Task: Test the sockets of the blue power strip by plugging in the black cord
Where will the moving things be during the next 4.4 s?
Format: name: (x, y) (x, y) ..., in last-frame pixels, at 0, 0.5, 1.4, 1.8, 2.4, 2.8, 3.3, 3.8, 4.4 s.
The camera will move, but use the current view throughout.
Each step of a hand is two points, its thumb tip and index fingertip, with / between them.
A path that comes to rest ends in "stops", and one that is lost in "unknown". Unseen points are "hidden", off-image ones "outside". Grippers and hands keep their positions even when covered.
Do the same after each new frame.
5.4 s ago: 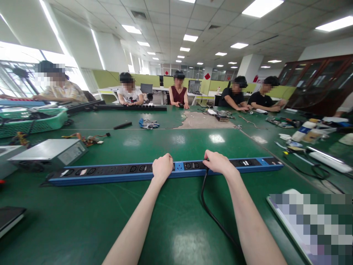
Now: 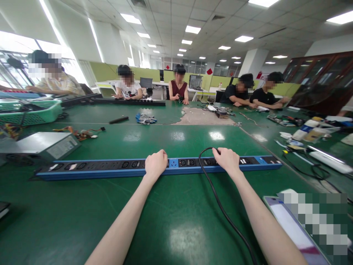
black power cord with plug: (212, 188) (213, 187) (212, 187) (211, 186) (211, 186) (211, 187) (218, 185) (220, 190) (231, 193)
right hand: (215, 149)/(219, 156) (215, 149)/(220, 156) (213, 148)/(215, 156) (211, 149)/(215, 155) (212, 149)/(215, 155) (212, 152)/(217, 155) (231, 142)/(234, 138) (238, 158)/(236, 155) (238, 154)/(237, 150)

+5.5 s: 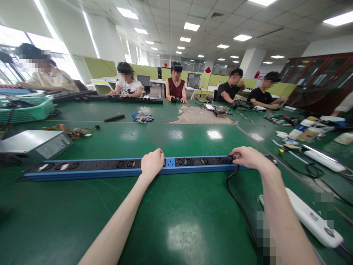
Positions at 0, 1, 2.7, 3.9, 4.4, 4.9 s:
black power cord with plug: (231, 194) (232, 198) hidden (254, 188) (257, 189) (260, 187)

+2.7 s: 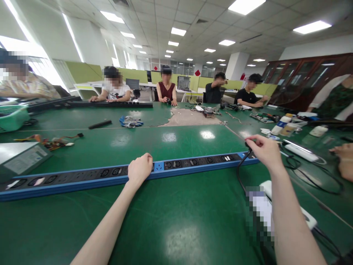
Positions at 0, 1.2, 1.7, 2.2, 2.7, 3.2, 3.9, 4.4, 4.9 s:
black power cord with plug: hidden (239, 184) (242, 185) (245, 183) (243, 183) (245, 183) (245, 182) (245, 181) (257, 174)

